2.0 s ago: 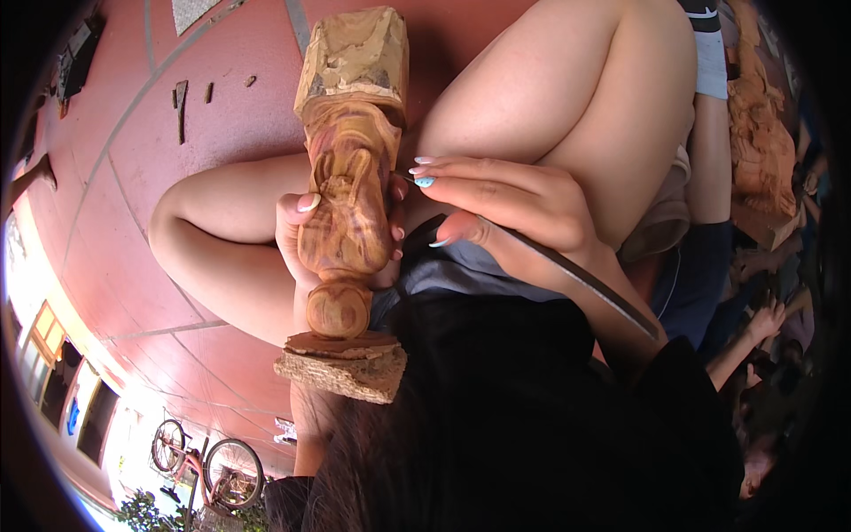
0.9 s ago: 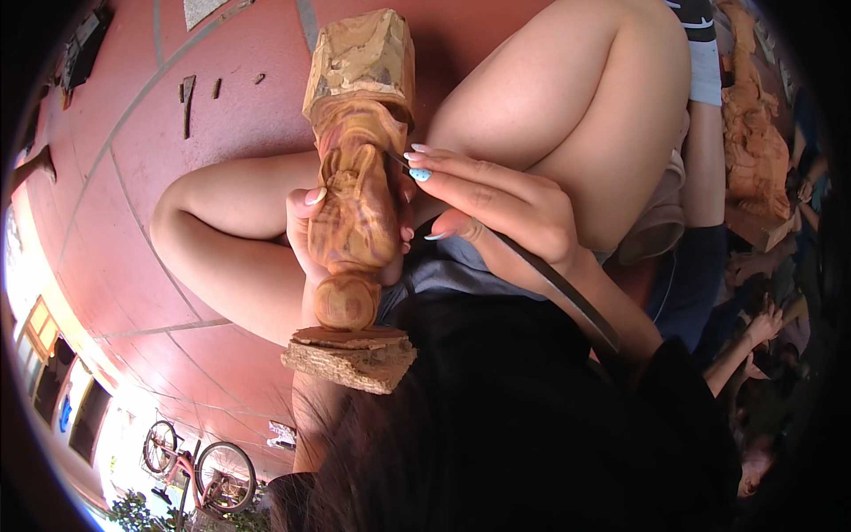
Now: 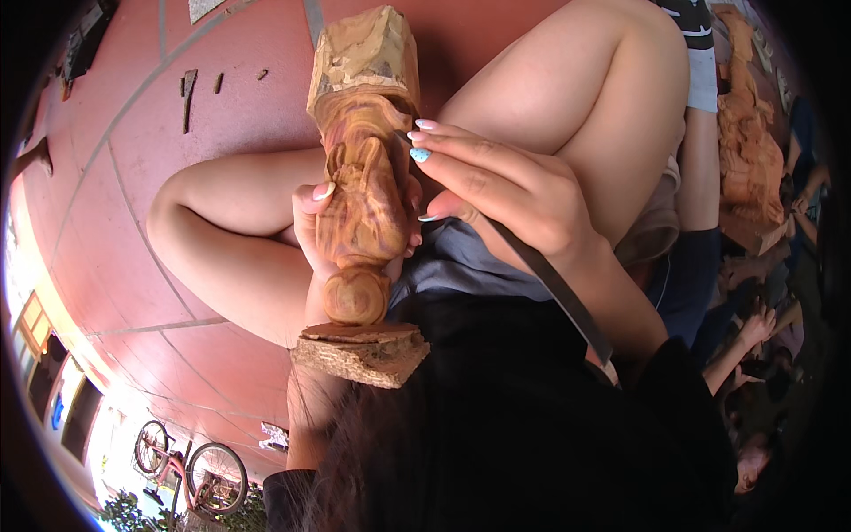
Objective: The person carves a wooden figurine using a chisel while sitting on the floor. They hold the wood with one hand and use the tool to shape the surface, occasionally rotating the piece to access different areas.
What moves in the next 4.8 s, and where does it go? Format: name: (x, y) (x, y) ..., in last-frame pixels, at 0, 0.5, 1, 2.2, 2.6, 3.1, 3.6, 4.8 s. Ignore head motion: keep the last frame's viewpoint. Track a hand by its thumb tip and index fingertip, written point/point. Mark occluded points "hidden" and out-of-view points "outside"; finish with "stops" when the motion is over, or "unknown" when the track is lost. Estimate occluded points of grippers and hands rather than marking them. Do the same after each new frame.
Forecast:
carved wooden figurine: (364, 197) (373, 198) (366, 198) (362, 197) (367, 197) (384, 199) stops
long flat steel chisel: (521, 247) (535, 265) (522, 268) (521, 282) (522, 249) (537, 267) (569, 244) (565, 261)
left hand: (303, 176)/(395, 154) (316, 180)/(406, 155) (308, 180)/(394, 154) (297, 177)/(388, 159) (311, 186)/(393, 157) (328, 177)/(409, 162) (333, 179)/(411, 161) (325, 179)/(401, 155)
right hand: (438, 202)/(434, 161) (450, 218)/(447, 178) (450, 230)/(439, 188) (446, 234)/(435, 197) (447, 198)/(427, 169) (476, 221)/(450, 189) (492, 200)/(465, 172) (490, 221)/(466, 191)

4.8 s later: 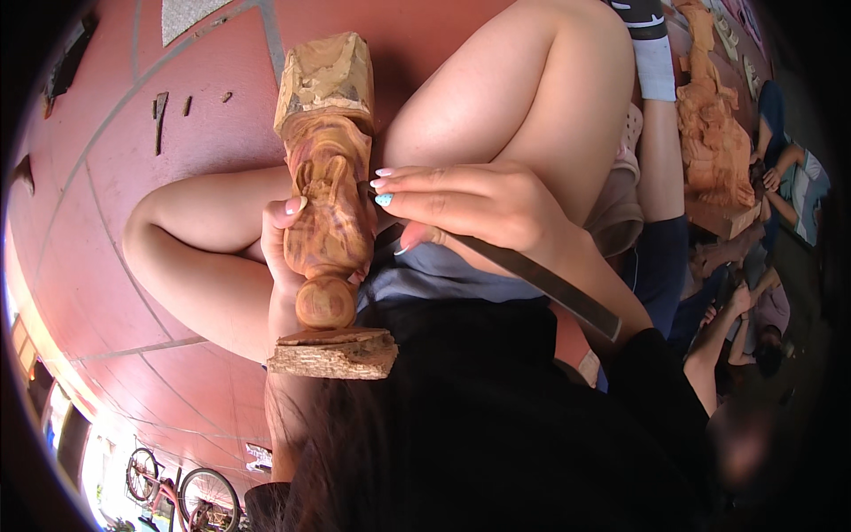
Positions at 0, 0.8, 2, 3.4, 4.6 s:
carved wooden figurine: (327, 209) (326, 210) (310, 207) (308, 201) (255, 255)
long flat steel chisel: (500, 255) (490, 249) (474, 245) (476, 299) (460, 392)
left hand: (272, 197)/(344, 169) (274, 190)/(344, 171) (285, 242)/(335, 195) (296, 251)/(350, 214) (370, 302)/(332, 218)
right hand: (421, 223)/(394, 196) (414, 217)/(391, 189) (397, 210)/(369, 185) (405, 259)/(381, 239) (366, 384)/(346, 361)

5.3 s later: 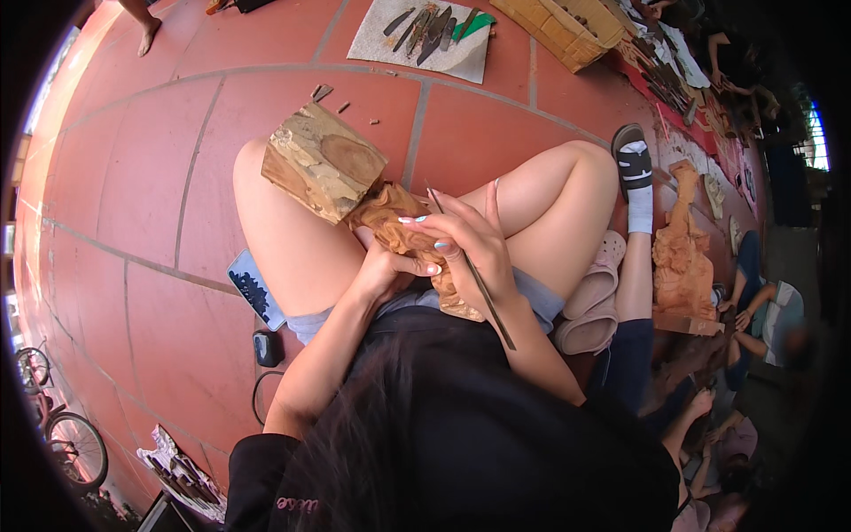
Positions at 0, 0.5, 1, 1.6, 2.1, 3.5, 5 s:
carved wooden figurine: (383, 217) (386, 218) (381, 219) (390, 216) (389, 214) (391, 212) (417, 204)
long flat steel chisel: (472, 270) (483, 274) (476, 279) (507, 264) (494, 250) (518, 230) (516, 245)
left hand: (435, 269)/(434, 228) (435, 274)/(434, 225) (410, 265)/(422, 219) (381, 205)/(415, 202) (390, 203)/(414, 193) (354, 191)/(404, 184) (393, 202)/(429, 202)
right hand: (433, 239)/(426, 217) (451, 250)/(445, 208) (449, 247)/(440, 221) (493, 230)/(456, 209) (437, 222)/(432, 218) (494, 191)/(467, 212) (533, 227)/(482, 228)

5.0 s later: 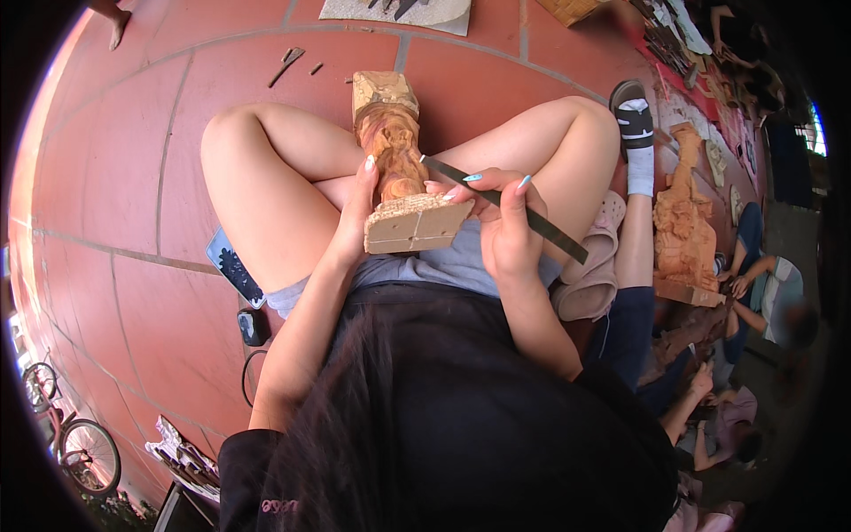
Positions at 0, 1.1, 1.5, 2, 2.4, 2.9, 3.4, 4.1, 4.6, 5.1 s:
carved wooden figurine: (398, 162) (420, 74) (412, 68) (419, 55) (425, 42) (421, 75) (389, 1) (383, 21) (449, 100) (451, 106)
long flat steel chisel: (505, 203) (544, 62) (539, 76) (645, 104) (667, 101) (670, 122) (661, 141) (644, 129) (593, 104) (582, 122)
left hand: (371, 162)/(411, 160) (428, 96)/(405, 52) (431, 92)/(387, 62) (446, 80)/(397, 32) (457, 65)/(415, 32) (451, 100)/(420, 65) (430, 32)/(397, 1) (411, 54)/(374, 24) (481, 116)/(446, 91) (484, 139)/(438, 100)
right hand: (524, 184)/(466, 185) (549, 25)/(500, 14) (555, 60)/(515, 44) (677, 109)/(613, 72) (716, 143)/(671, 106) (704, 148)/(671, 109) (685, 130)/(647, 96) (666, 122)/(642, 104) (618, 115)/(569, 84) (549, 100)/(544, 93)

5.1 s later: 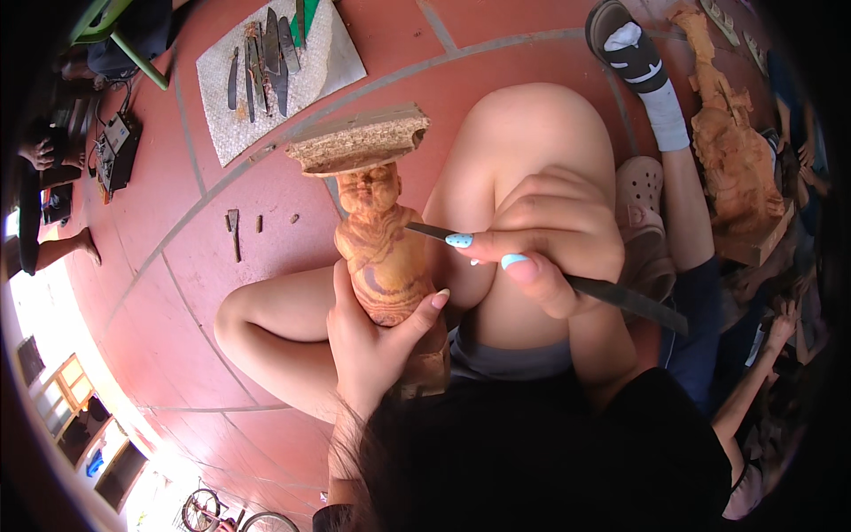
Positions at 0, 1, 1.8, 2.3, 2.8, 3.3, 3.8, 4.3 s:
carved wooden figurine: (388, 266) (446, 267) (453, 265) (448, 262) stops
long flat steel chisel: (552, 275) (578, 266) (591, 248) (597, 257) (594, 248) (598, 243) (606, 244) (615, 241)
left hand: (444, 296)/(373, 253) (495, 296)/(382, 252) (496, 295)/(395, 255) (493, 293)/(394, 250) stops
right hand: (487, 269)/(479, 242) (513, 231)/(512, 231) (557, 203)/(513, 214) (576, 217)/(532, 224) (546, 210)/(514, 215) (544, 204)/(512, 212) (560, 206)/(522, 219) (551, 203)/(528, 220)

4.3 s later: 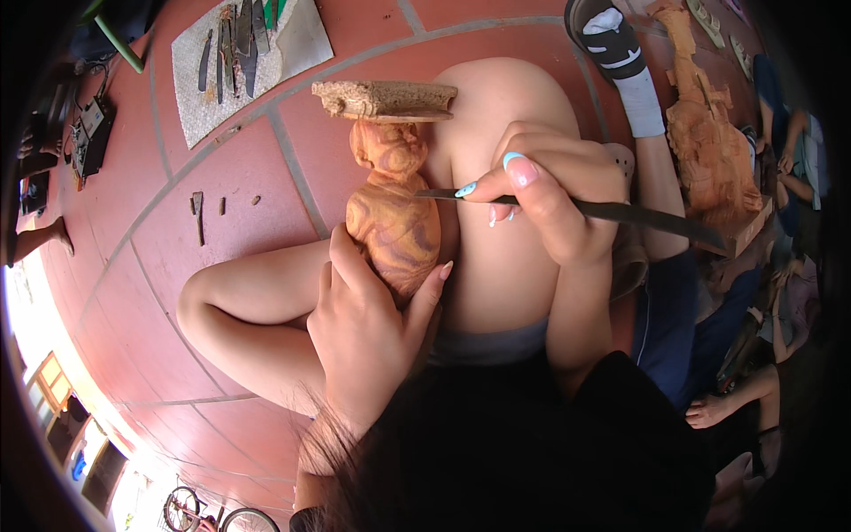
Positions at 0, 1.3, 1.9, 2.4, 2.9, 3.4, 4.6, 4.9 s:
long flat steel chisel: (574, 207) (549, 201) (556, 204) (554, 197) (570, 200) (544, 200) (570, 209) (566, 200)
right hand: (501, 165)/(479, 186) (465, 175)/(453, 187) (462, 172)/(459, 188) (470, 149)/(442, 170) (477, 171)/(471, 190) (458, 165)/(450, 180) (512, 168)/(478, 183) (507, 166)/(473, 182)

